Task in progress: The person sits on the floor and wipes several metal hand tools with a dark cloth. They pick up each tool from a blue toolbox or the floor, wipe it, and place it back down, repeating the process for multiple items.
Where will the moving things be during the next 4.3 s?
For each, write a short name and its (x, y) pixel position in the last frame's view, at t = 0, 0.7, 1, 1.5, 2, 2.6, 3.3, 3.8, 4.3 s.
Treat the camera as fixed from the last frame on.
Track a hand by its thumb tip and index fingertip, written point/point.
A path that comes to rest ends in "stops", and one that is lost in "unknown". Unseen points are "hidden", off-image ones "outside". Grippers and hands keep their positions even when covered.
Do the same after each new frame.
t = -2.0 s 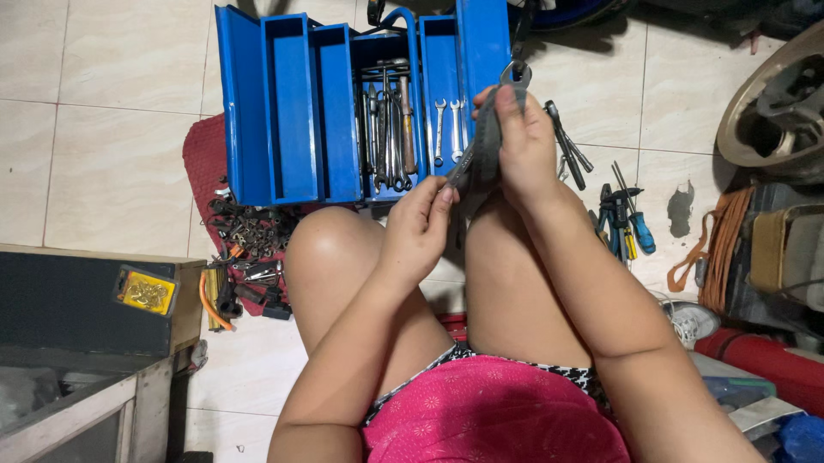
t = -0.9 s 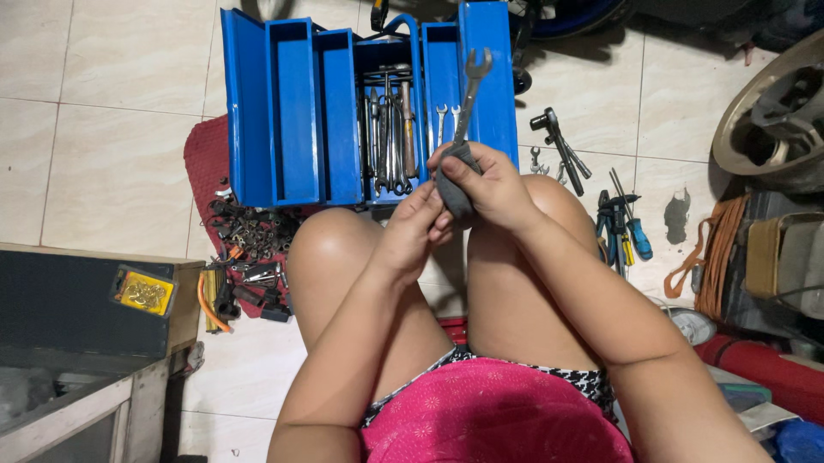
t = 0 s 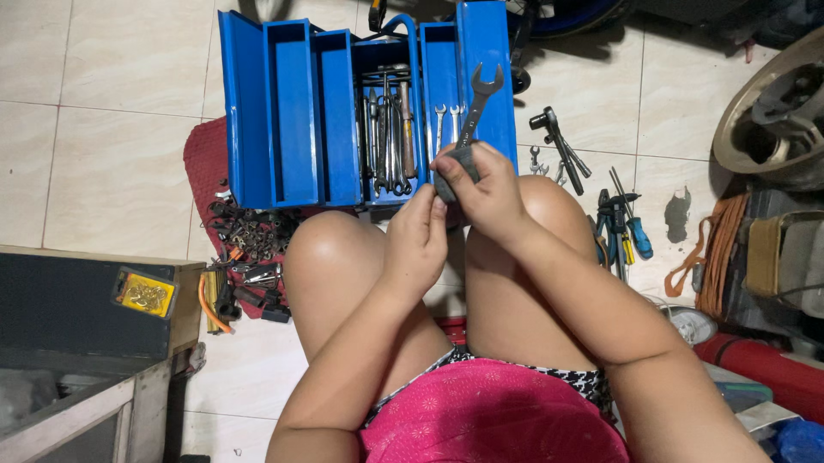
dark gray cloth: (455, 174) (490, 155) (462, 169) (467, 163) (455, 185) (448, 217) (462, 210) (448, 222) (450, 214)
silver combination wrench: (466, 135) (479, 152) (465, 147) (466, 141) (457, 136) (410, 161) (411, 166) (407, 165) (411, 152)
left hand: (441, 199)/(438, 205) (450, 210)/(450, 209) (447, 204)/(446, 209) (444, 197)/(446, 206) (422, 182)/(430, 192) (402, 155)/(420, 154) (412, 171)/(415, 160) (413, 169)/(417, 157) (430, 176)/(431, 160)
right hand: (444, 162)/(442, 162) (526, 77)/(495, 96) (472, 124)/(452, 137) (478, 105)/(456, 120) (446, 154)/(440, 169) (435, 212)/(441, 220) (463, 187)/(457, 192) (443, 219)/(445, 207) (443, 203)/(443, 194)

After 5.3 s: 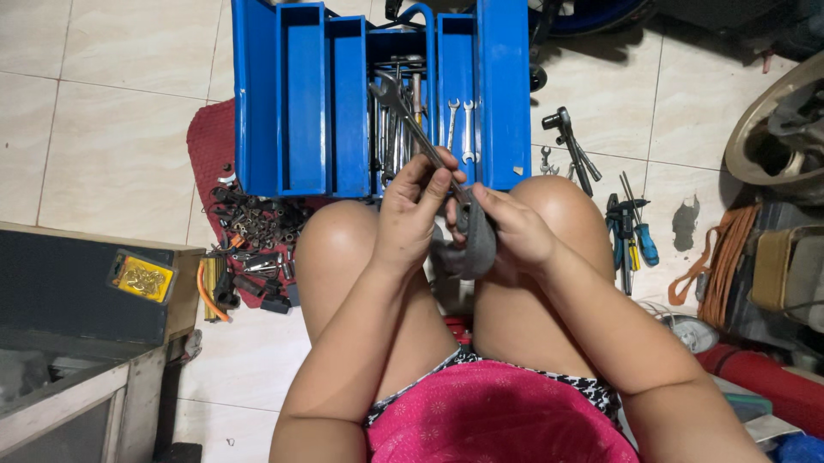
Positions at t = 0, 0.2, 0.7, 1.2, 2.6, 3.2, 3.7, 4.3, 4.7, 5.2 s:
dark gray cloth: (472, 238) (465, 229) (496, 207) (489, 171) (524, 161) (489, 172) (482, 178) (514, 160) (478, 181) (506, 161)
silver combination wrench: (427, 147) (422, 150) (448, 157) (473, 180) (499, 173) (491, 150) (489, 151) (504, 157) (494, 143) (503, 151)
left hand: (444, 175)/(455, 168) (438, 168)/(445, 159) (445, 164)/(475, 144) (458, 190)/(479, 178) (465, 208)/(469, 224) (465, 195)/(469, 212) (468, 201)/(469, 218) (471, 205)/(479, 214) (461, 195)/(468, 198) (470, 205)/(472, 195)
right hand: (482, 184)/(452, 210) (481, 194)/(455, 200) (526, 197)/(520, 175) (499, 144)/(506, 130) (554, 111)/(546, 111) (503, 139)/(496, 142) (485, 161)/(481, 165) (535, 118)/(523, 120) (478, 173)/(475, 176) (527, 114)/(517, 117)

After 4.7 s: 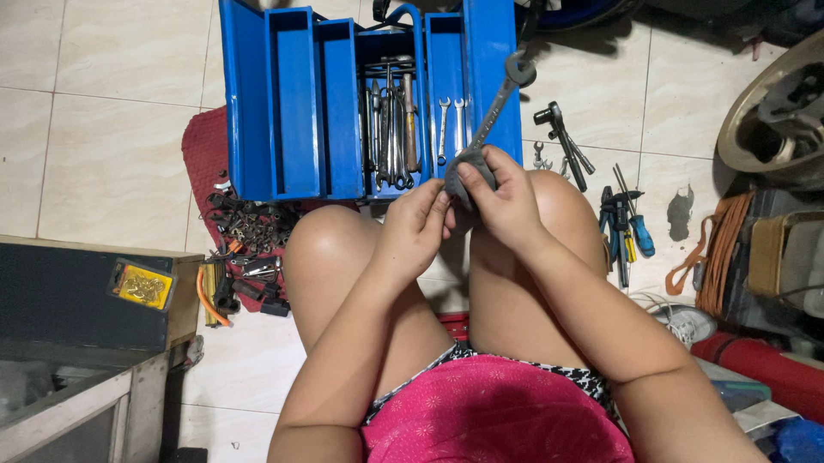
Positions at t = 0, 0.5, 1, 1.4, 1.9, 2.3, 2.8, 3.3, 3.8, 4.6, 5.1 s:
dark gray cloth: (465, 177) (492, 157) (462, 194) (447, 206) (478, 189) (491, 173) (506, 173) (513, 180) (515, 177) (571, 231) (520, 234)
silver combination wrench: (479, 139) (488, 146) (465, 134) (427, 137) (425, 96) (444, 116) (447, 131) (449, 126) (445, 131) (445, 147) (445, 147)
left hand: (448, 192)/(456, 195) (458, 202)/(459, 192) (452, 204)/(443, 177) (430, 159)/(433, 152) (432, 122)/(432, 122) (453, 123)/(450, 116) (457, 144)/(447, 128) (457, 152)/(462, 128) (458, 157)/(458, 136) (538, 144)/(538, 136) (552, 137)/(555, 133)
right hand: (464, 169)/(462, 172) (511, 108)/(501, 111) (458, 178)/(459, 171) (442, 197)/(446, 183) (483, 150)/(480, 143) (500, 139)/(502, 140) (508, 147)/(505, 148) (524, 153)/(521, 154) (528, 148)/(525, 150) (579, 199)/(576, 205) (530, 200)/(540, 195)

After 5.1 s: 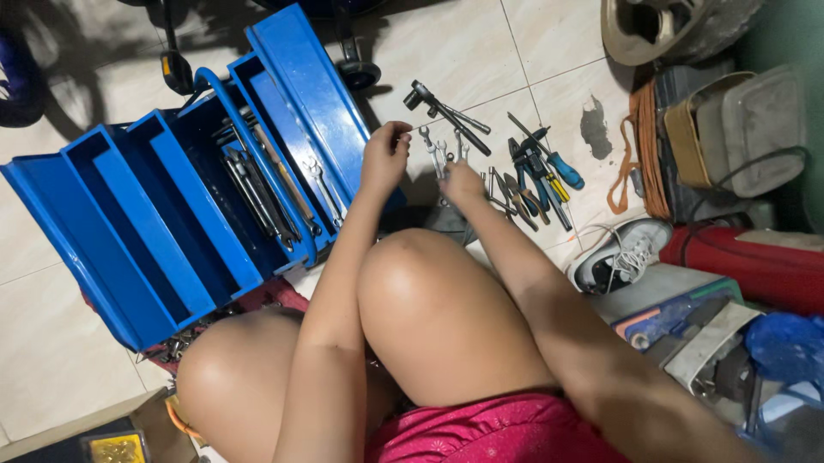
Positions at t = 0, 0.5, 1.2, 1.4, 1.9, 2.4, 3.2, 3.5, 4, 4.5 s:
dark gray cloth: (448, 221) (448, 221) (411, 226) (379, 259) (192, 355) (174, 362) (261, 330) (231, 341) (258, 339) (257, 339)
dark tarnished wrench: (434, 157) (438, 159) (322, 196) (256, 288) (156, 437) (149, 442) (137, 451) (149, 459) (136, 440) hidden
left hand: (408, 133)/(409, 126) (396, 133)/(399, 128) (350, 176)/(355, 169) (297, 250)/(299, 240) (241, 342)/(242, 329) (223, 336)/(228, 330) (226, 350)/(233, 338) (236, 350)/(237, 337) (225, 345)/(234, 334) (243, 347)/(255, 326)
right hand: (437, 183)/(445, 171) (433, 180)/(446, 177) (408, 202)/(397, 173) (433, 239)/(397, 168) (236, 310)/(217, 291) (236, 327)/(182, 297) (283, 253)/(255, 220) (241, 298)/(235, 283) (262, 257)/(243, 257) (250, 270)/(253, 268)

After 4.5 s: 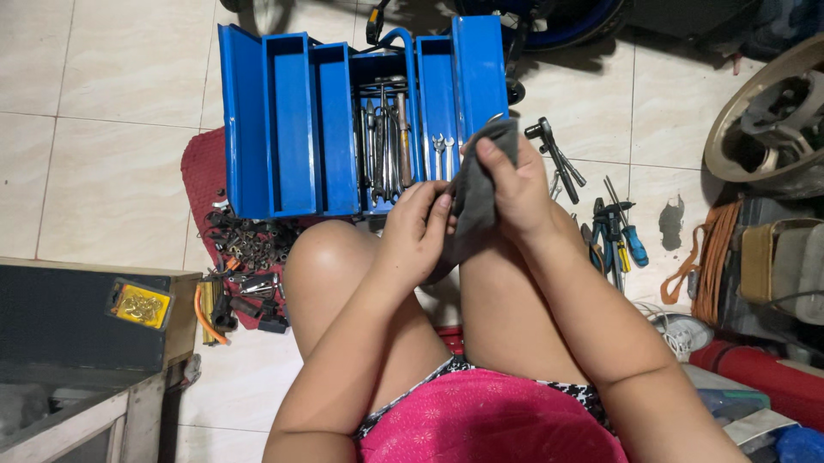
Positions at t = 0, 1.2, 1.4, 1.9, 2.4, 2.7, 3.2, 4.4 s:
dark gray cloth: (476, 186) (457, 184) (473, 171) (477, 175) (482, 176) (464, 185) (471, 177) (486, 179)
dark tarnished wrench: hidden (450, 147) (463, 158) (464, 158) (467, 159) (454, 148) (465, 157) (466, 176)
left hand: (449, 195)/(455, 189) (434, 193)/(444, 190) (450, 200)/(453, 196) (446, 198)/(448, 192) (452, 204)/(452, 202) (435, 196)/(446, 204) (441, 193)/(447, 209) (450, 200)/(450, 214)
right hand: (485, 144)/(475, 149) (443, 175)/(434, 173) (473, 141)/(466, 142) (474, 141)/(469, 139) (490, 125)/(483, 131) (451, 179)/(443, 170) (465, 149)/(461, 145) (493, 131)/(482, 127)

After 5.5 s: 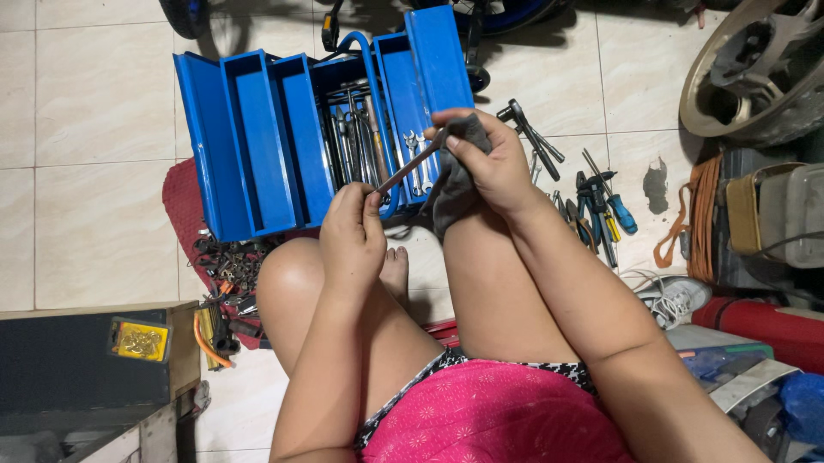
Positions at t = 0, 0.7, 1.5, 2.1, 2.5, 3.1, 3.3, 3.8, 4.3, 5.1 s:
dark gray cloth: (458, 170) (430, 184) (436, 175) (427, 179) (418, 194) (427, 203) (427, 198) (432, 209) (427, 195) (454, 171)
dark tarnished wrench: (409, 167) (421, 150) (426, 159) (419, 148) (402, 174) (366, 170) (361, 166) (373, 171) (410, 190) (434, 175)
left hand: (376, 193)/(374, 197) (410, 196)/(417, 203) (405, 195)/(408, 219) (397, 185)/(401, 186) (392, 182)/(391, 169) (347, 162)/(356, 158) (341, 163)/(349, 159) (362, 166)/(374, 158) (398, 175)/(422, 179) (418, 191)/(423, 198)
right hand: (452, 140)/(440, 120) (415, 165)/(404, 157) (423, 155)/(418, 152) (408, 170)/(405, 165) (402, 192)/(412, 189) (421, 202)/(399, 183) (413, 191)/(410, 189) (420, 206)/(417, 199) (435, 188)/(418, 167) (461, 119)/(453, 119)

